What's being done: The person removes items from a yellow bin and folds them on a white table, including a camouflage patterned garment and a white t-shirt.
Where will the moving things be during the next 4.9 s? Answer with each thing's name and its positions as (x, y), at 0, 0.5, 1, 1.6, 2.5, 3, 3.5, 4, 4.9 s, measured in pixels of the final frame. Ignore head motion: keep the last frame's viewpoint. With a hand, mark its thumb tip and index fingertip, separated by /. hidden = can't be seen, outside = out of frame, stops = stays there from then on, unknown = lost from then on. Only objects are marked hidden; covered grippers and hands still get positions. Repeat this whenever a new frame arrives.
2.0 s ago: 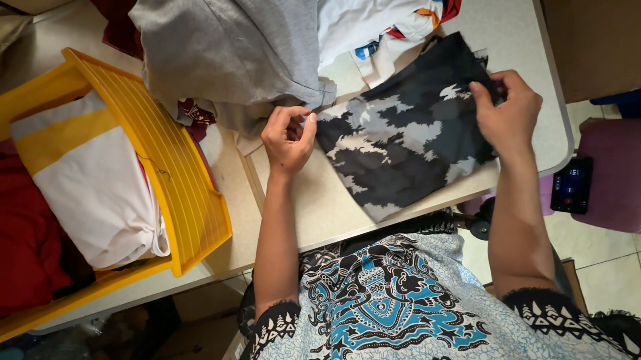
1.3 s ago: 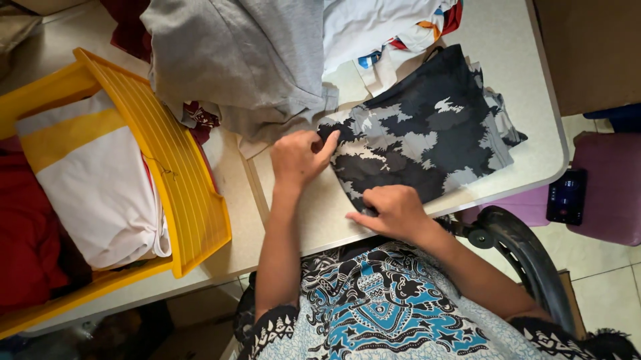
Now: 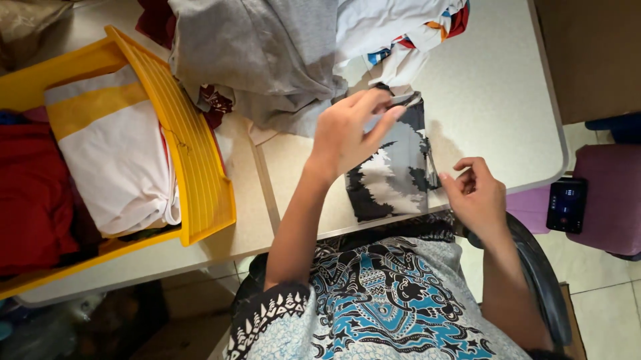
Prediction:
camouflage patterned garment: (391, 165) (402, 148) (272, 138) (102, 138) stops
white t-shirt with black logo: (389, 40) (389, 40) (389, 40) (389, 40) (389, 40) (389, 40) (389, 40) (405, 97) (357, 106)
pale lavender-gray garment: hidden outside outside outside outside outside outside (405, 4) outside
left hand: (399, 114)/(386, 105) (371, 162)/(360, 154) (189, 199)/(170, 187) (11, 277)/outside (356, 309)/(379, 313) (423, 101)/(422, 96) (401, 42)/(411, 24) (399, 106)/(411, 96) (278, 160)/(290, 154)
right hand: (444, 177)/(457, 170) (400, 169)/(408, 156) (281, 169)/(273, 150) (208, 105)/(198, 85) (418, 118)/(415, 116) (443, 111)/(445, 102) (449, 109)/(465, 89) (435, 72)/outside (440, 63)/(414, 23)

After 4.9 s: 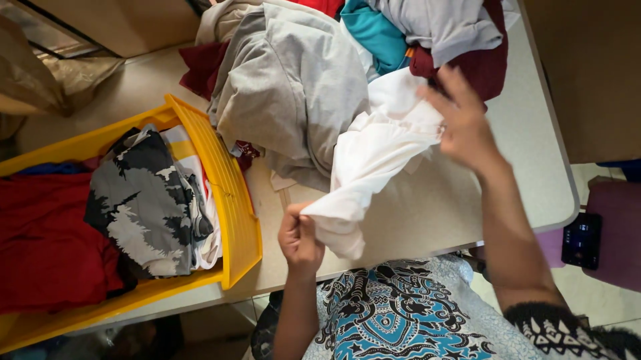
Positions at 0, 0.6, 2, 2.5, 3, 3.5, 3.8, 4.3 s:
white t-shirt with black logo: (373, 160) (431, 168) (419, 158) (438, 169) (428, 149) (464, 167) (482, 176) (470, 157)
left hand: (306, 218)/(316, 210) (387, 206)/(362, 156) (381, 159)/(362, 130) (346, 144)/(324, 127) (295, 137)/(266, 131) (454, 193)/(481, 145) (426, 148)/(410, 107) (416, 147)/(414, 145)
right hand: (446, 124)/(421, 93) (503, 178)/(494, 170) (467, 205)/(481, 189) (577, 188)/(580, 182) (616, 128)/(617, 131) (480, 179)/(486, 156) (551, 175)/(538, 167) (571, 187)/(576, 159)

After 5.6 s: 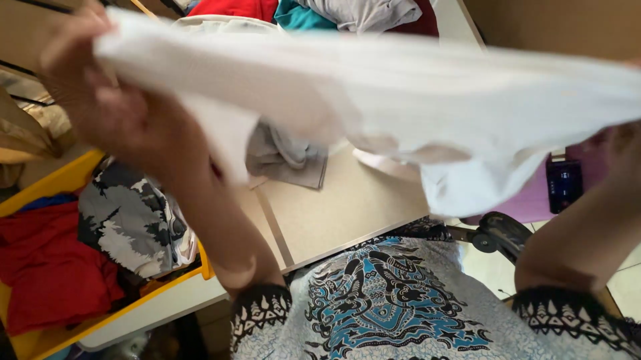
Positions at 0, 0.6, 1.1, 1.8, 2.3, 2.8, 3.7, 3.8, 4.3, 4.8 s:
white t-shirt with black logo: (371, 100) (433, 77) (426, 76) (396, 72) (391, 79) (392, 125) (396, 132) (391, 133) (398, 142) (377, 158)
left hand: (140, 47)/(116, 35) (373, 19)/outside (388, 173)/(376, 156) (283, 168)/(271, 165) (285, 178)/(273, 174) (285, 252)/(290, 252) (240, 179)/(240, 177) (227, 191)/(225, 188) (278, 207)/(256, 216) (241, 263)/(224, 235)
right hand: (602, 128)/(590, 98) (578, 94)/(570, 88) (475, 131)/(531, 89) (467, 129)/(480, 99) (461, 125)/(465, 106) (508, 154)/(499, 146) (388, 180)/(379, 176) (392, 170)/(389, 165) (374, 190)/(359, 179) (395, 197)/(381, 189)

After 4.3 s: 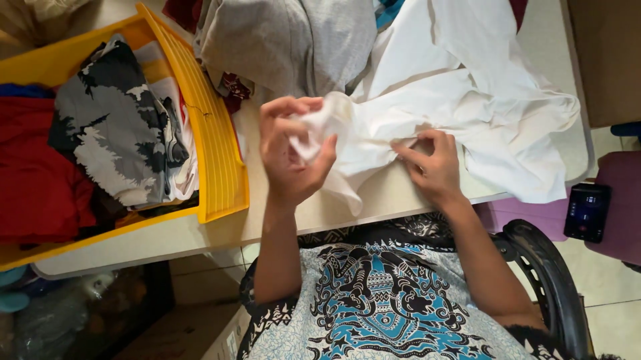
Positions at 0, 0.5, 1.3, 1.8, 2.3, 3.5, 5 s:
white t-shirt with black logo: (456, 110) (464, 103) (427, 120) (415, 77) (450, 38) outside (405, 63)
left hand: (324, 143)/(302, 145) (287, 183)/(278, 148) (320, 132)/(292, 121) (269, 108)/(263, 107) (210, 54)/(210, 56) (315, 64)/(303, 47) (272, 154)/(267, 151)
right hand: (406, 161)/(396, 145) (431, 170)/(423, 157) (503, 101)/(508, 84) (469, 40)/(490, 20) outside (566, 47)/outside (602, 135)/outside

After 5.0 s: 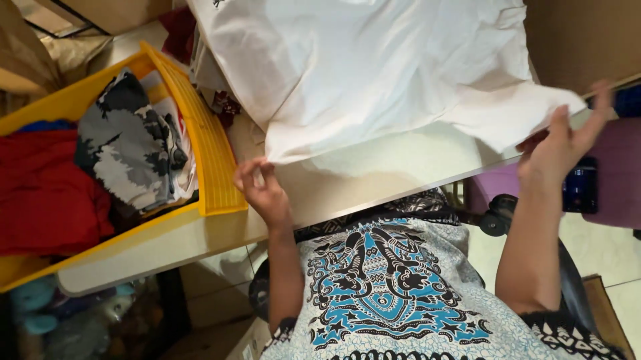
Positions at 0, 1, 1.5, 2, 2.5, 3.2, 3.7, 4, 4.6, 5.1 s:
white t-shirt with black logo: (371, 70) (375, 50) (375, 48) (363, 70) (349, 75) (371, 67) (362, 76) (360, 73) (376, 77) (367, 79)
left hand: (268, 163)/(263, 161) (240, 175)/(231, 172) (223, 183)/(221, 181) (260, 191)/(255, 198) (383, 184)/(383, 181) (466, 159)/(492, 135) (476, 158)/(477, 152) (471, 140)/(470, 126) (337, 140)/(342, 119) (334, 150)/(334, 128)
right hand: (558, 110)/(600, 85) (564, 132)/(572, 118) (636, 112)/(615, 106) (513, 169)/(504, 159) (547, 143)/(545, 136) (534, 142)/(546, 129) (586, 142)/(577, 140) (561, 115)/(563, 116) (455, 123)/(472, 98) (451, 123)/(468, 99)

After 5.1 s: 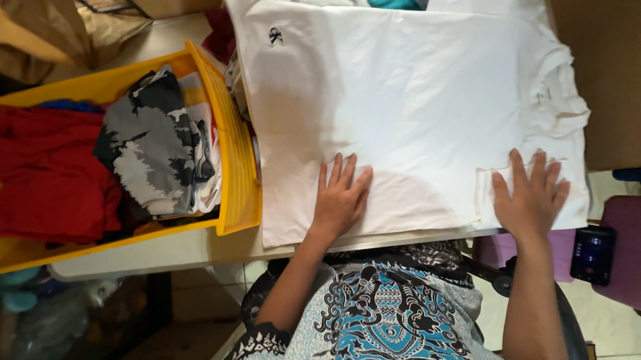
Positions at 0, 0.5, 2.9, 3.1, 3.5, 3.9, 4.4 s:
white t-shirt with black logo: (411, 120) (399, 125) hidden hidden (447, 118) (428, 127) (430, 128)
left hand: (368, 189)/(371, 167) (438, 174)/(457, 144) unknown
right hand: (494, 175)/(513, 152) (504, 173)/(523, 149) (494, 161)/(510, 137) (492, 161)/(509, 136) (493, 160)/(510, 136) (490, 161)/(508, 135) (495, 161)/(516, 139)

